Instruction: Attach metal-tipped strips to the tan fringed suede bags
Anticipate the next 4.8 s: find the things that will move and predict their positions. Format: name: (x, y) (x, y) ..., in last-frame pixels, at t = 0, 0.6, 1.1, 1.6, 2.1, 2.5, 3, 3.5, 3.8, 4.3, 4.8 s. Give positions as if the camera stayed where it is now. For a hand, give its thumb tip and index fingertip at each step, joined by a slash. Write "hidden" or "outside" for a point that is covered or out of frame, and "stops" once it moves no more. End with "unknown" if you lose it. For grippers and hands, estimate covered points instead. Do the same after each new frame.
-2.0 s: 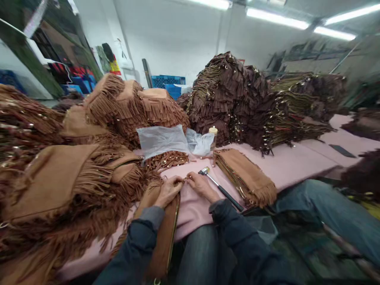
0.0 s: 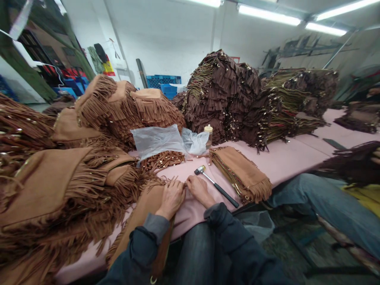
small mallet with black handle: (216, 186) (208, 181) (201, 184) (212, 189) (212, 191) (212, 191) (212, 191) (212, 191) (212, 191) (204, 187) (201, 192)
tan fringed suede bag: (148, 222) (149, 221) (149, 223) (150, 225) (155, 221) (201, 219) (231, 187) (245, 172) stops
tan fringed suede bag: (49, 184) (49, 184) (49, 184) (49, 184) (49, 184) (49, 184) (49, 184) (49, 184) (44, 193) (173, 202) (176, 215)
left hand: (183, 189)/(184, 188) (182, 187)/(183, 187) (182, 187)/(182, 187) (178, 187)/(180, 183) (175, 184)/(177, 182) (167, 186)/(167, 182) (149, 197)/(153, 193) (68, 200)/(44, 196) (71, 208)/(65, 208) (194, 228)/(189, 227) (158, 188)/(157, 191)
right hand: (187, 182)/(188, 184) (208, 181)/(208, 182) (200, 185)/(198, 183) (201, 188)/(197, 182) (170, 216)/(172, 208) (212, 184)/(206, 177) unknown

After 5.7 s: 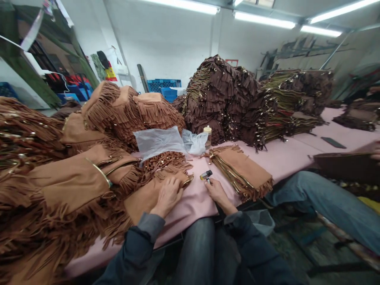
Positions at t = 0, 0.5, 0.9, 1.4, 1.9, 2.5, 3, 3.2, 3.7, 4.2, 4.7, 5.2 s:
tan fringed suede bag: (151, 198) (136, 212) (129, 219) (125, 221) (131, 222) (132, 223) (130, 222) stops
metal-tipped suede strip: hidden hidden hidden (176, 166) (183, 187) (184, 189) (183, 186) (183, 187) (183, 188) (184, 186) (183, 187) (182, 188)
left hand: (182, 189)/(182, 186) (177, 181)/(177, 179) (172, 184)/(174, 181) (171, 185)/(174, 184) (182, 191)/(184, 188) (182, 189)/(184, 191) (181, 190)/(183, 188) (181, 191)/(183, 190) (182, 191)/(184, 189) stops
right hand: (205, 182)/(205, 185) (203, 178)/(202, 181) (186, 164)/(184, 164) (175, 170)/(175, 170) (187, 190)/(184, 189) (187, 191)/(186, 193) (188, 186)/(187, 184) (187, 187)/(188, 185) (187, 190)/(188, 188) (187, 187)/(189, 186) (188, 189)/(185, 187) (184, 205)/(178, 190)

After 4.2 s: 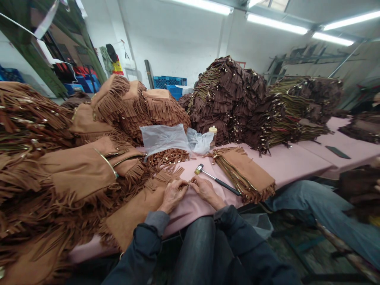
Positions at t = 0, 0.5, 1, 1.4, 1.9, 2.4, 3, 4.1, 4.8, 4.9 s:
small mallet with black handle: (217, 180) (217, 180) (217, 180) (217, 180) (218, 180) (207, 177) (215, 186) (213, 190) stops
tan fringed suede bag: (135, 214) (134, 213) (134, 213) (137, 210) (141, 207) (142, 208) (141, 209) (247, 169) (249, 172) (249, 172)
left hand: (186, 187)/(188, 185) (186, 187)/(188, 186) (187, 187)/(188, 183) (188, 188)/(189, 184) (188, 184)/(190, 183) (188, 184)/(189, 184) (187, 183)/(188, 181) (166, 176)/(168, 171) (183, 189)/(184, 191) (184, 193)/(186, 196)
right hand: (192, 184)/(192, 183) (192, 186)/(190, 183) (188, 201)/(182, 186) (192, 184)/(190, 180) (205, 176)/(205, 173) (207, 179)/(205, 178) (205, 183)/(202, 179) (237, 167)/(236, 164) (191, 186)/(187, 185) (188, 187)/(184, 190)

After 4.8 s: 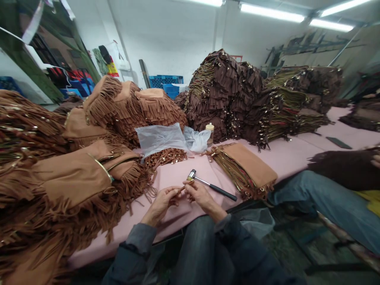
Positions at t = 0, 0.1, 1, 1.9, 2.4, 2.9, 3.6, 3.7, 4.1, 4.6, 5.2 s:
tan fringed suede bag: (76, 174) (76, 174) (76, 174) (91, 206) (151, 218) (155, 238) (151, 231) (151, 232) (156, 263) (162, 257) (165, 258)
metal-tipped suede strip: (182, 188) (180, 193) (178, 199) (187, 199) (189, 198) (177, 209) (179, 208) (177, 211) (175, 225) (187, 191) (186, 193)
left hand: (179, 190)/(182, 191) (180, 194)/(183, 197) (176, 203)/(179, 203) (136, 212)/(135, 216) (136, 201)/(132, 195) (142, 204)/(142, 202) (133, 207)/(131, 202) (136, 204)/(134, 197) (165, 203)/(167, 196) (174, 200)/(175, 201) (179, 200)/(179, 202)
right hand: (187, 187)/(184, 185) (184, 188)/(181, 190) (183, 196)/(181, 200) (182, 200)/(181, 203) (183, 200)/(182, 203) (172, 211)/(172, 214) (174, 210)/(172, 213) (171, 215)/(169, 219) (168, 230)/(166, 237) (185, 192)/(182, 192) (184, 193)/(182, 194)

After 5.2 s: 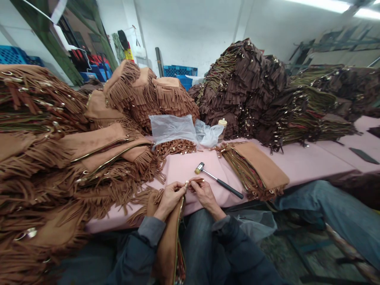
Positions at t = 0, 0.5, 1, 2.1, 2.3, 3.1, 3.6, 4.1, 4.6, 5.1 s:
small mallet with black handle: (218, 181) (218, 181) (218, 181) (215, 178) (202, 174) (207, 175) (207, 183) stops
tan fringed suede bag: (170, 237) (168, 239) (168, 240) (167, 218) (166, 218) (164, 223) (165, 223) (241, 156) (256, 163) (257, 164)
metal-tipped suede strip: (194, 182) (185, 197) (184, 190) (182, 171) (181, 171) (173, 172) (170, 172) hidden hidden hidden
left hand: (187, 188)/(186, 189) (183, 187)/(187, 187) (188, 194)/(190, 188) (180, 172)/(179, 173) (180, 173)/(180, 173) (175, 174)/(175, 173) (172, 175)/(171, 173) (160, 175)/(160, 173) (165, 166)/(167, 165) (181, 153)/(180, 154)
right hand: (192, 182)/(190, 182) (189, 192)/(183, 189) (191, 186)/(190, 182) (211, 175)/(213, 175) (200, 174)/(200, 174) (202, 173)/(201, 168) (169, 208)/(173, 194) (253, 151)/(251, 142) (239, 165)/(243, 164) (205, 185)/(201, 184)

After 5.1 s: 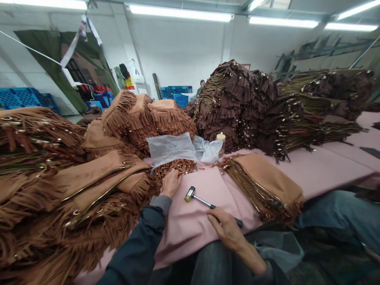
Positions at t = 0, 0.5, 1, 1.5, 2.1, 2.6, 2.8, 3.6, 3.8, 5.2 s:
tan fringed suede bag: (126, 180) (126, 180) (126, 180) (126, 180) (118, 201) (160, 206) (163, 204) (165, 226) (166, 227) (179, 244)
metal-tipped suede strip: hidden (187, 217) (190, 225) (193, 228) (189, 231) (199, 220) (212, 211) (216, 191) (214, 192) (203, 193)
left hand: (181, 177)/(180, 178) (190, 215)/(186, 208) (180, 228)/(188, 232) (137, 224)/(141, 219) (123, 227)/(126, 229) (183, 225)/(186, 222) (177, 216)/(187, 205) (175, 202)/(175, 201) (179, 206)/(179, 202) (188, 199)/(186, 196)
right hand: (211, 215)/(206, 214) (192, 221)/(185, 214) (189, 229)/(185, 227) (190, 226)/(189, 226) (189, 227)/(185, 231) (199, 220)/(196, 220) (206, 210)/(203, 212) (211, 190)/(210, 194) (210, 190)/(210, 193) (200, 192)/(197, 197)

